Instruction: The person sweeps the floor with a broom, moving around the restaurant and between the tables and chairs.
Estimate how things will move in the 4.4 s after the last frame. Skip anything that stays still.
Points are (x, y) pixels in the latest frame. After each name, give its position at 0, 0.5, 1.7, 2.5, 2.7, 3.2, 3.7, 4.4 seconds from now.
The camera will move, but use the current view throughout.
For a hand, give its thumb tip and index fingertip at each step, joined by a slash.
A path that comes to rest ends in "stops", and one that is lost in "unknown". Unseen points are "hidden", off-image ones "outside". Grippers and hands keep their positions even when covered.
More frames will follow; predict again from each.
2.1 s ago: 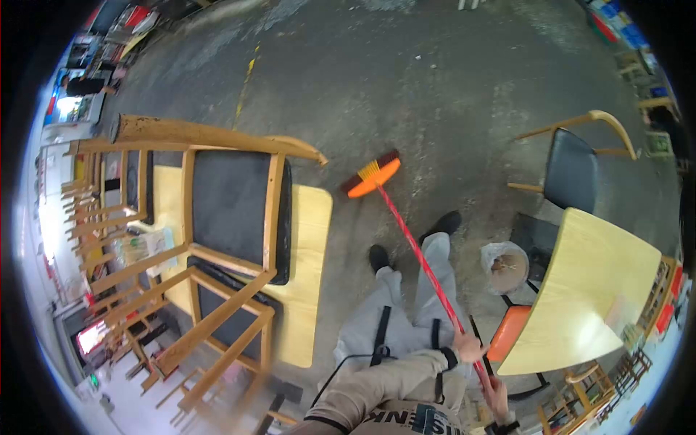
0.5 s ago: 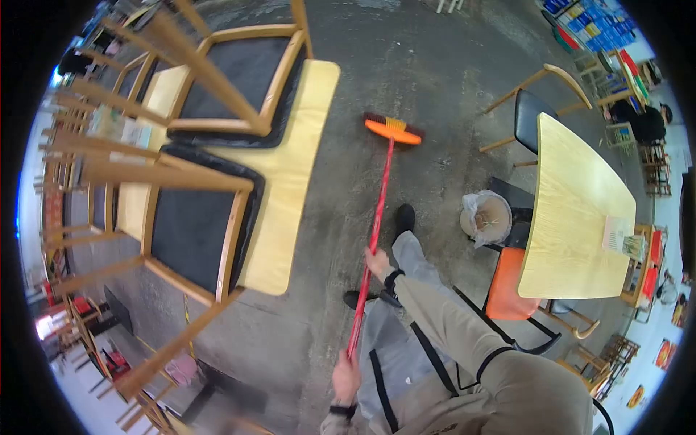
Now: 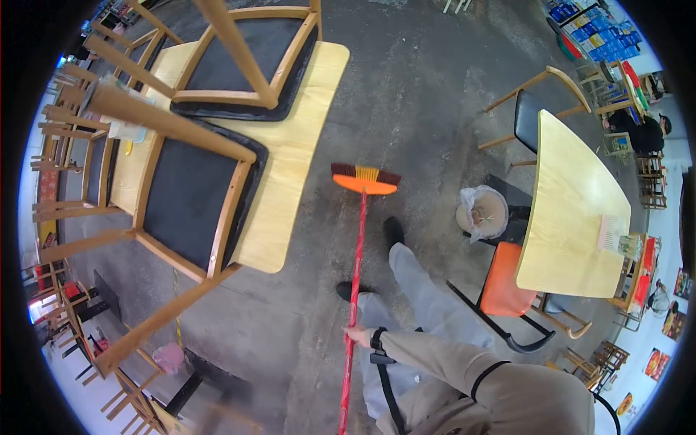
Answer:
orange broom with red handle: (407, 159) (433, 124) (356, 343) (381, 207) (360, 253) (335, 379) (372, 274) (428, 179)

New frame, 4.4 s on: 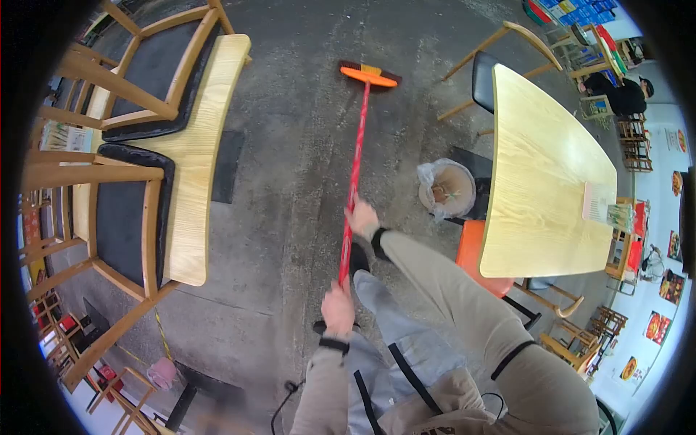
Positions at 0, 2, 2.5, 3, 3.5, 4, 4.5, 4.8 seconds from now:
orange broom with red handle: (357, 161) hidden (339, 266) (328, 359) (312, 374) (342, 215) (359, 207) (332, 273)

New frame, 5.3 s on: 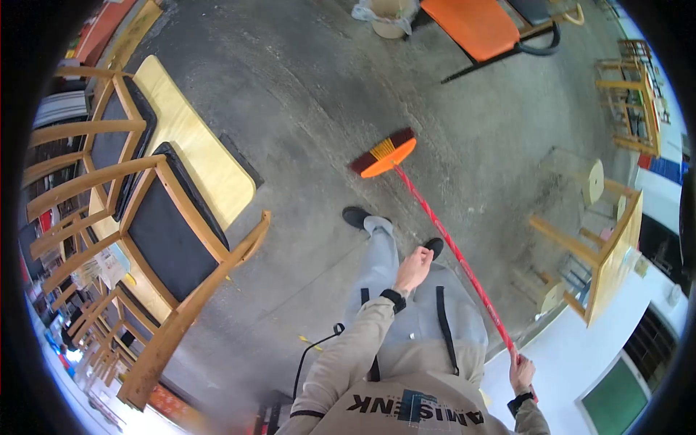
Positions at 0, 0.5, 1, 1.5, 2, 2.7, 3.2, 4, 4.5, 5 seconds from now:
orange broom with red handle: (446, 236) (417, 250) (462, 303) (509, 340) (399, 284) (524, 365) (516, 353) (400, 265) (444, 274) (375, 309)
left hand: (432, 252)/(427, 253) (435, 270)/(411, 266) (463, 319)/(460, 314) (519, 366)/(513, 366) (404, 276)/(396, 274) (522, 379)/(516, 377) (513, 360)/(509, 358) (440, 301)/(445, 286) (536, 290)/(529, 285) (439, 269)/(435, 268)
right hand: (515, 352)/(516, 365) (462, 301)/(464, 302) (506, 365)/(509, 366) (523, 425)/(523, 430) (452, 343)/(456, 344) (534, 422)/(533, 427) (530, 410)/(529, 412) (481, 304)/(481, 293) (557, 339)/(564, 330) (484, 276)/(484, 260)

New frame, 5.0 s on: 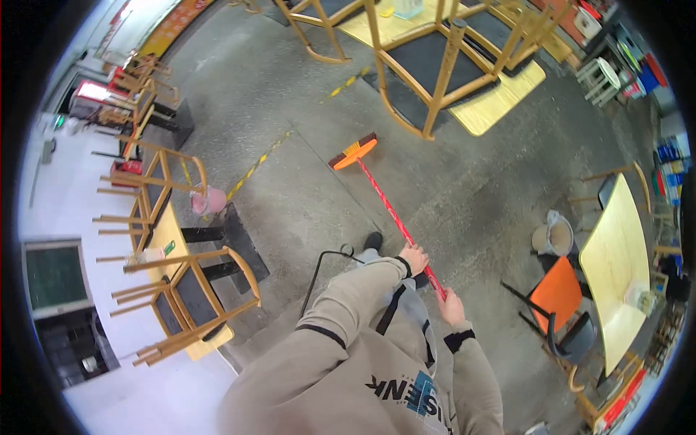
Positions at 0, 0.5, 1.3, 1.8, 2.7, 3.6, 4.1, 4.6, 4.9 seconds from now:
orange broom with red handle: (391, 212) (410, 261) (328, 115) (325, 118) (323, 254) (278, 191) (284, 210) (253, 192) (217, 152)
left hand: (426, 262)/(422, 260) (459, 333)/(452, 330) (322, 140)/(322, 144) (335, 172)/(342, 183) (312, 355)/(317, 361) (292, 273)/(292, 280) (285, 300)/(285, 309) (266, 281)/(274, 289) (222, 184)/(231, 198)
right hand: (438, 293)/(443, 293) (459, 364)/(464, 372) (342, 142)/(346, 158) (329, 162)/(336, 166) (328, 261)/(333, 266) (290, 209)/(296, 209) (303, 260)/(308, 262) (270, 231)/(273, 228) (237, 179)/(243, 179)

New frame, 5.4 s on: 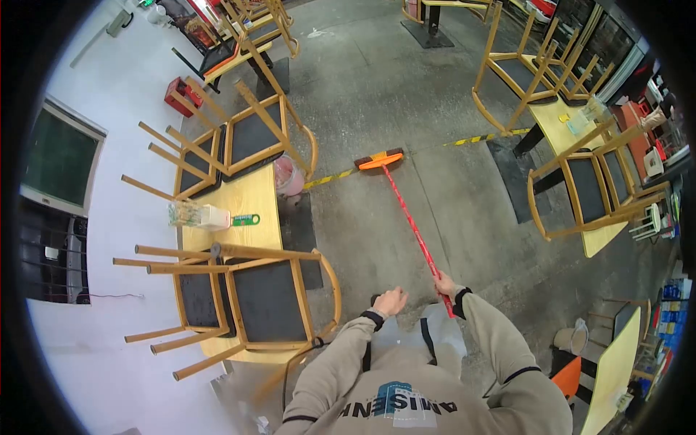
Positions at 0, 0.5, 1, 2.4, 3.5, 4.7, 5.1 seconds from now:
orange broom with red handle: (412, 224) (433, 308) (438, 320) (429, 359) (405, 293) (316, 394) (303, 413)
left hand: (407, 295)/(399, 293) (470, 372)/(465, 368) (469, 392)/(461, 389) (490, 413)/(479, 409) (395, 383)/(387, 378) (295, 427)/(295, 420) outside
right hand: (431, 276)/(430, 276) (461, 401)/(460, 403) (471, 423)/(473, 424) outside/(496, 433) (429, 346)/(433, 349) (286, 433)/(284, 432) outside

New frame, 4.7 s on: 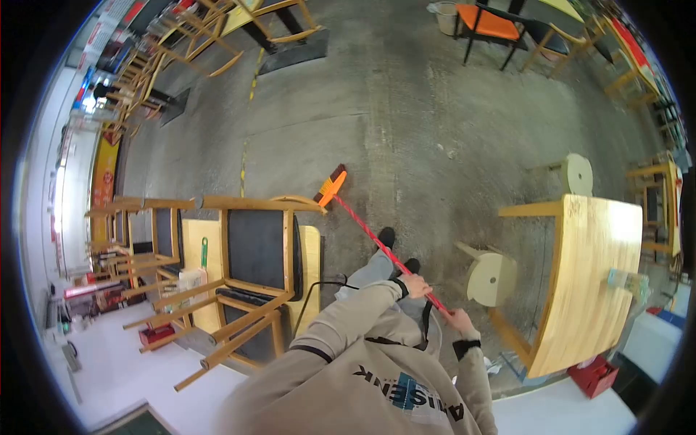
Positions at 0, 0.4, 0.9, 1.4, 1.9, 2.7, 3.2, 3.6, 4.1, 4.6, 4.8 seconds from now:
orange broom with red handle: (378, 243) (402, 269) (410, 170) (416, 190) (394, 260) (386, 389) (402, 313) (427, 275) (385, 340) (341, 400) (337, 396)
left hand: (429, 292)/(424, 291) (450, 335)/(441, 335) (445, 228)/(443, 220) (416, 244)/(429, 253) (396, 319)/(406, 327) outside (395, 398)/(391, 403) (411, 355)/(403, 359) (368, 414)/(364, 412) outside outside
right hand: (441, 311)/(445, 317) (454, 368)/(462, 376) (453, 257)/(454, 268) (423, 247)/(423, 252) (394, 283)/(396, 289) (396, 399)/(396, 398) (399, 305)/(399, 305) (423, 276)/(427, 272) (387, 325)/(391, 317) (355, 357)/(354, 364) (354, 353)/(352, 361)

